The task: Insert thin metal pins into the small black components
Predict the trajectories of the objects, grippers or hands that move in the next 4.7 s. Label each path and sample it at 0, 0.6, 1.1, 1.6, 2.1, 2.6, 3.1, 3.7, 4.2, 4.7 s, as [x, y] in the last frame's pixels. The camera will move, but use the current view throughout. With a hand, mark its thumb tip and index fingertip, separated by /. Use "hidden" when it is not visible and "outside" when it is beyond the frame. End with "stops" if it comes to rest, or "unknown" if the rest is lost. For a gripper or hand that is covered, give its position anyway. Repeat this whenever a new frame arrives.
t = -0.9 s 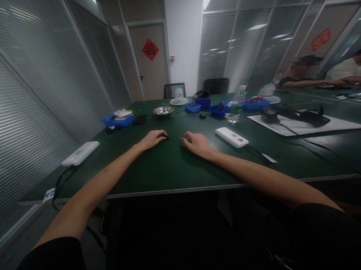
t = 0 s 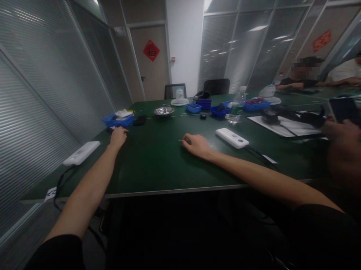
thin metal pin: [181, 140] [181, 141] [180, 143] [178, 145] stops
left hand: [126, 134]/[129, 132] [129, 133]/[129, 130] [171, 144]/[175, 137] [170, 145]/[172, 143] [172, 146]/[175, 144] [174, 146]/[177, 146] [174, 145]/[176, 142] [172, 144]/[175, 142] [173, 145]/[176, 144] [173, 145]/[177, 145]
right hand: [184, 142]/[184, 141] [183, 143]/[183, 142] [182, 146]/[181, 142] [180, 147]/[179, 143] [180, 147]/[178, 145] stops

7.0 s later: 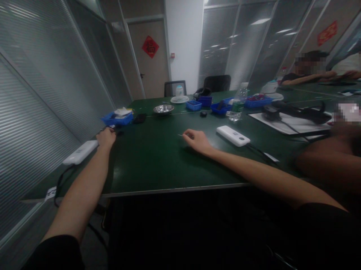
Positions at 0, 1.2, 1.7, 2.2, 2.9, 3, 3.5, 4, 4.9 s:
thin metal pin: [181, 135] [181, 136] [180, 136] [180, 137] [180, 137] [179, 137] [179, 138] [179, 138] [178, 142]
small black component: hidden hidden hidden hidden hidden hidden hidden [163, 134] [173, 142]
right hand: [184, 135]/[183, 136] [183, 136]/[183, 138] [183, 137]/[183, 138] [183, 137]/[182, 138] [183, 137]/[182, 139] [183, 137]/[182, 139] [183, 138]/[182, 139] [182, 139]/[181, 140] [181, 144]/[180, 142]

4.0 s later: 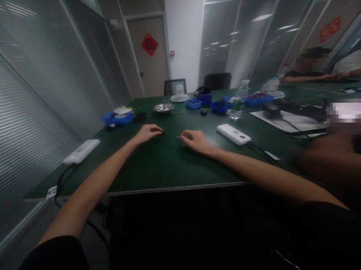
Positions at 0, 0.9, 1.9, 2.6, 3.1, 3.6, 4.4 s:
small black component: [163, 133] [174, 140] [174, 140] [175, 140] [177, 142] stops
left hand: [161, 133]/[163, 131] [172, 141]/[172, 141] [172, 140]/[175, 140] [174, 142]/[176, 141] [176, 143]/[179, 142] [176, 145]/[178, 143] [177, 144]/[181, 139]

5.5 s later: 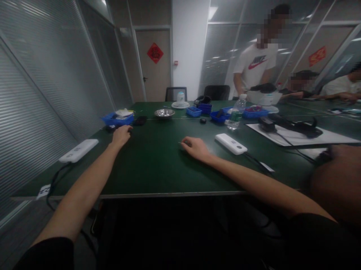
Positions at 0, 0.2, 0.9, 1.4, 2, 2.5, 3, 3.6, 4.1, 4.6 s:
left hand: [129, 133]/[133, 129] [127, 133]/[130, 129] [122, 134]/[125, 129] stops

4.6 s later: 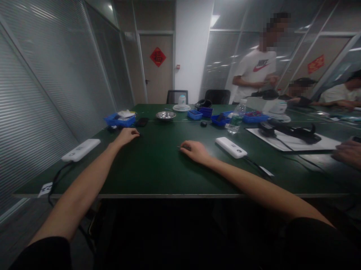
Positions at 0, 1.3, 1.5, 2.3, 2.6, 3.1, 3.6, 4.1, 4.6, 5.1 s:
small black component: [139, 135] [175, 148] [176, 149] [176, 150] [179, 149] [150, 136] [130, 134] hidden hidden hidden
left hand: [140, 136]/[140, 136] [174, 150]/[177, 148] [174, 151]/[177, 149] [175, 152]/[175, 150] [177, 151]/[179, 148] [150, 137]/[152, 135] [129, 135]/[131, 133] [129, 135]/[130, 133] [130, 135]/[129, 133] [127, 135]/[124, 134]

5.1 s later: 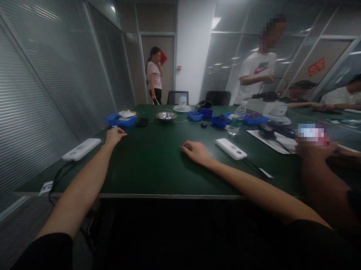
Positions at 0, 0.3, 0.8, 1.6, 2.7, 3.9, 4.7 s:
small black component: hidden hidden hidden [140, 132] [174, 149] [180, 149] [126, 134]

